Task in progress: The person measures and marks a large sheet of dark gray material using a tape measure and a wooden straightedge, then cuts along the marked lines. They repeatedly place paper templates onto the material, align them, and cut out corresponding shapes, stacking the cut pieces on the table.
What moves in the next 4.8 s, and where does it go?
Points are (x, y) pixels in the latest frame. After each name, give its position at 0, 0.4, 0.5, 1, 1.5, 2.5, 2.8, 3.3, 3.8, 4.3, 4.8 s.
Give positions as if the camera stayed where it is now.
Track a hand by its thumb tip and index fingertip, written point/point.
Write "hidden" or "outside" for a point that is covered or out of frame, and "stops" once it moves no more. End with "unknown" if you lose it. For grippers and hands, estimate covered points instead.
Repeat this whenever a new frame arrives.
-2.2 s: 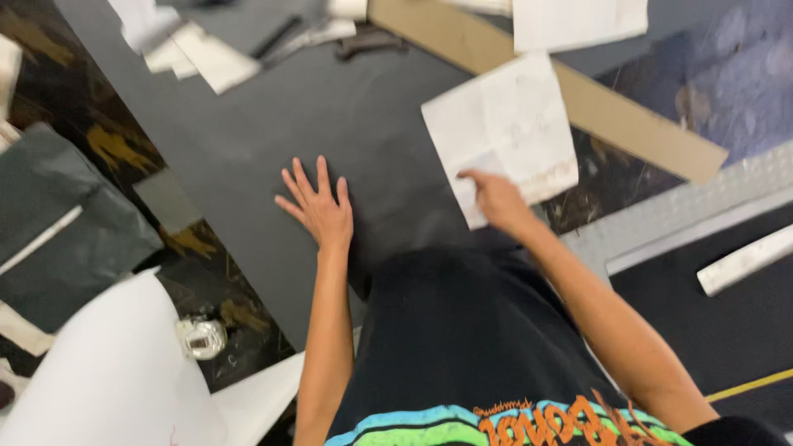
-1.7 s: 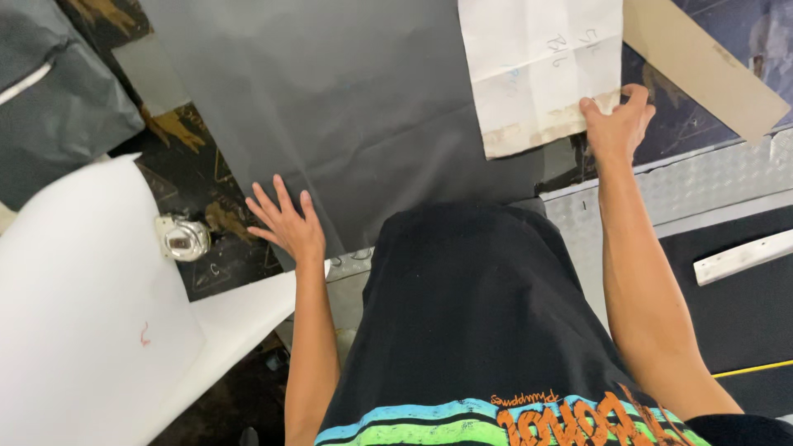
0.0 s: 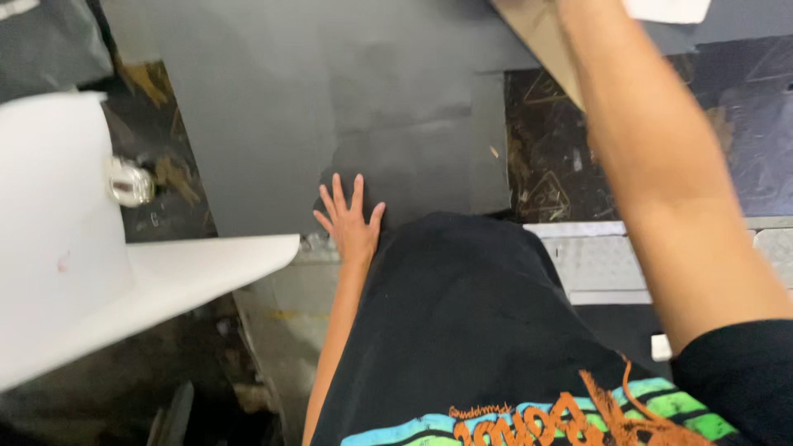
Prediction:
white paper template with stained edge and blue writing: (669, 10) hidden hidden hidden hidden hidden hidden hidden outside stops
left hand: (380, 207)/(357, 177) (330, 233)/(311, 217) (319, 240)/(300, 225) (354, 208)/(347, 184) (379, 232)/(385, 211) (385, 209)/(378, 170) (385, 211)/(379, 167) (386, 212)/(378, 166) (380, 203)/(370, 172) (289, 197)/(266, 180) (279, 181)/(261, 158)
right hand: outside (579, 42)/(570, 29) (597, 59)/(587, 45) (624, 74)/(628, 65) (590, 92)/(622, 56) (540, 116)/(565, 85) (506, 113)/(521, 76) (427, 107)/(453, 51) (487, 71)/(486, 56) (472, 126)/(484, 86) (413, 130)/(420, 91)

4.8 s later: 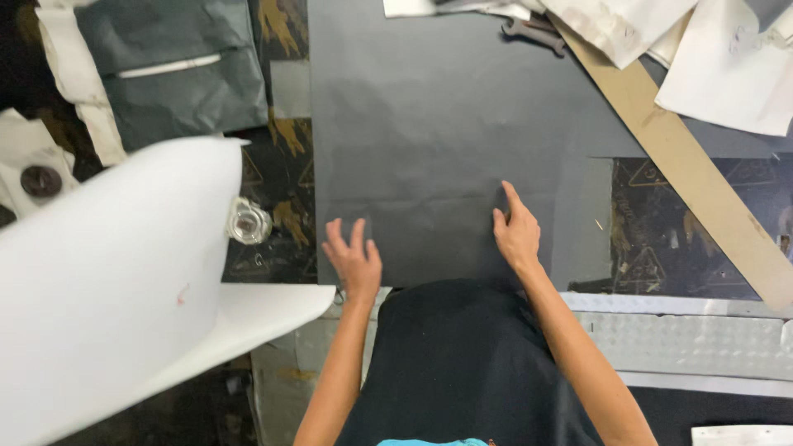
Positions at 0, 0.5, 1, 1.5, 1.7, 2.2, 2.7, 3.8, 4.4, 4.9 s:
creased white paper template marked SM: (415, 7) (415, 7) (415, 7) (415, 7) outside (434, 18) (422, 178) (425, 153) outside outside
left hand: (370, 242)/(360, 220) (424, 94)/(417, 69) (427, 93)/(420, 67) (421, 94)/(414, 67) (422, 94)/(415, 69) (402, 88)/(395, 73) (359, 181)/(339, 154) (367, 166)/(357, 143) (484, 112)/(475, 69) (480, 73)/(466, 40)
right hand: (497, 214)/(509, 184) (496, 147)/(514, 119) outside outside (462, 44)/(459, 7) (445, 65)/(437, 54) (401, 239)/(400, 227) (469, 185)/(473, 177) outside outside

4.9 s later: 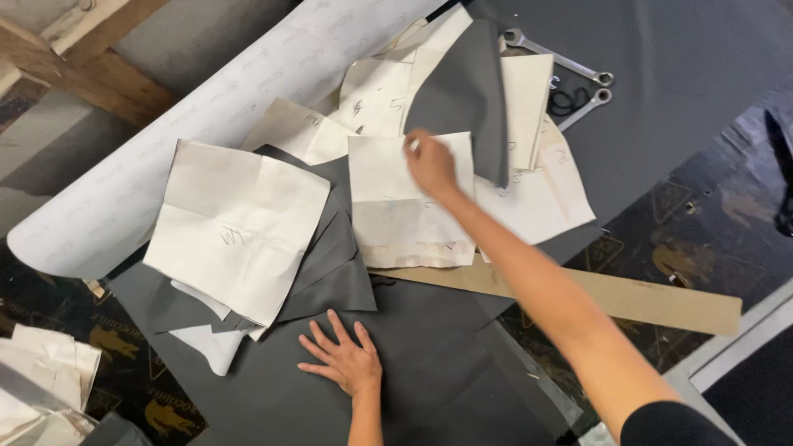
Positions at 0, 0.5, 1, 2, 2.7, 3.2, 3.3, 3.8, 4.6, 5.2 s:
white paper template with stained edge and blue writing: (409, 204) (409, 204) (409, 204) (409, 204) (409, 204) (409, 204) (409, 204) (409, 204) (449, 173) (473, 181)
white paper template with black scribbles: (375, 97) (389, 79) (324, 53) (434, 348) (418, 360) (315, 299) (319, 278) (375, 222) (390, 210) (414, 225)
left hand: (359, 324)/(331, 311) (357, 312)/(332, 299) (352, 315)/(326, 303) (366, 363)/(378, 352) (367, 405)/(355, 379) (303, 350)/(276, 332) (301, 322)/(274, 300) (321, 246)/(303, 237) (360, 229)/(336, 209) (387, 242)/(362, 219)
right hand: (406, 146)/(407, 143) (390, 48)/(392, 31) outside (478, 304)/(472, 297) (460, 298)/(451, 306) (462, 325)/(455, 322) (463, 316)/(456, 313) (450, 222)/(464, 207) (450, 211)/(468, 194) (460, 230)/(464, 210)

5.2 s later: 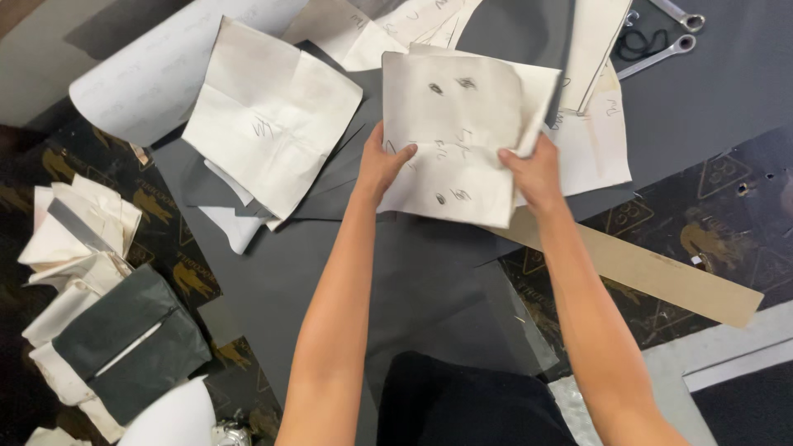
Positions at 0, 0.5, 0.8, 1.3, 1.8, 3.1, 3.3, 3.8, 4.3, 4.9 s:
white paper template with stained edge and blue writing: (535, 99) (456, 201) hidden hidden hidden hidden hidden hidden (282, 322) (304, 316)
white paper template with black scribbles: (452, 139) (419, 273) (397, 282) (385, 288) (336, 285) (376, 273) (362, 276) (355, 280) (385, 272) (415, 279)
left hand: (417, 151)/(396, 120) (391, 291)/(377, 275) (366, 298)/(361, 289) (360, 307)/(347, 293) (359, 325)/(351, 321) (339, 310)/(334, 306) (329, 321)/(327, 322) (327, 319)/(327, 320) (322, 323)/(314, 316) (310, 253)/(295, 238)
right hand: (502, 155)/(513, 133) (474, 262)/(483, 231) (449, 272)/(455, 243) (446, 295)/(448, 262) (433, 275)/(436, 255) (447, 270)/(452, 264) (448, 269)/(453, 264) (421, 266)/(432, 263) (453, 256)/(460, 256) (444, 237)/(447, 227)

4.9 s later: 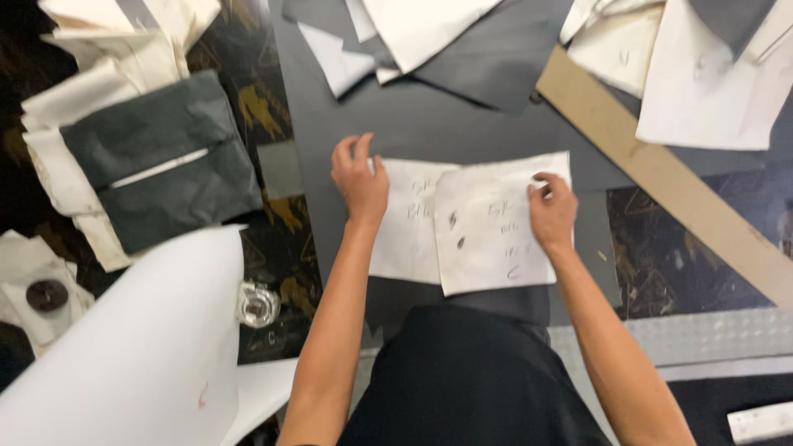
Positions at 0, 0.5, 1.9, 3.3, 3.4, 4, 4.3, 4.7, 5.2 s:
creased white paper template marked SM: (428, 25) outside outside hidden hidden hidden hidden hidden hidden
white paper template with black scribbles: (502, 223) (507, 255) stops
gray material piece with folded-over white backing: hidden outside (243, 5) (196, 72) stops
gray material piece with curved edge: hidden hidden (465, 5) (668, 32) (660, 38) (637, 36) stops
rectangular gray material piece: hidden hidden (464, 102) (449, 29) (447, 31) (417, 131) (413, 121) (404, 107) (398, 117)
left hand: (379, 158)/(370, 134) (455, 5)/(452, 6) outside (365, 33)/(348, 20) (364, 35)/(352, 33) (361, 220)/(329, 194) (342, 187)/(315, 163) (311, 136)/(303, 97) (257, 76)/(265, 26)
right hand: (533, 189)/(539, 179) (528, 137)/(530, 123) (580, 113)/(584, 107) (720, 108)/(727, 104) (712, 109)/(716, 108) (558, 110)/(560, 96) (533, 81)/(538, 71) (500, 81)/(503, 73) (488, 214)/(488, 194)

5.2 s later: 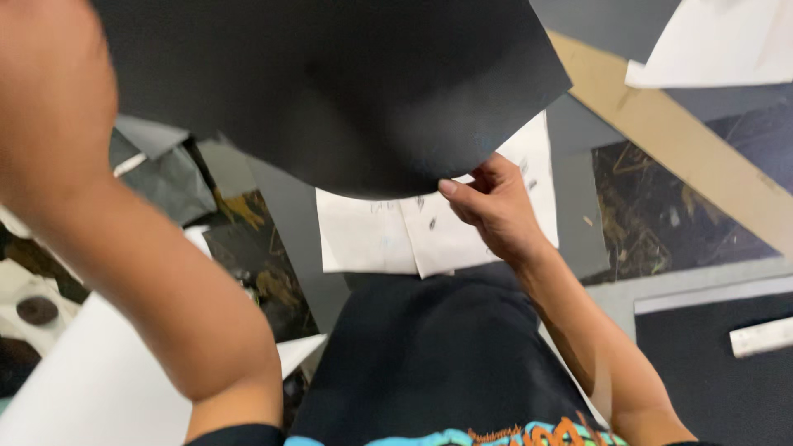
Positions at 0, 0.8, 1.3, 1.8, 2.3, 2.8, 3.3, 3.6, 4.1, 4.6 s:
rectangular gray material piece: (341, 81) (403, 135) (400, 96) (415, 99) stops
irregular gray material piece with curled white backing: outside outside outside outside outside outside (400, 112) (406, 127) (399, 120) (389, 138)
left hand: (157, 54)/outside (311, 183)/(292, 163) (330, 141)/(305, 122) outside outside (403, 129)/(406, 108) (340, 175)/(304, 146) (326, 158)/(312, 147) (283, 93)/(236, 70) (331, 165)/(306, 144)
right hand: (445, 184)/(444, 161) (503, 164)/(514, 142) (473, 145)/(485, 142) (481, 140)/(493, 141) (503, 108)/(511, 98) (525, 74)/(495, 80) (490, 107)/(492, 112) (512, 119)/(517, 119) (487, 149)/(491, 140) (522, 129)/(512, 142)

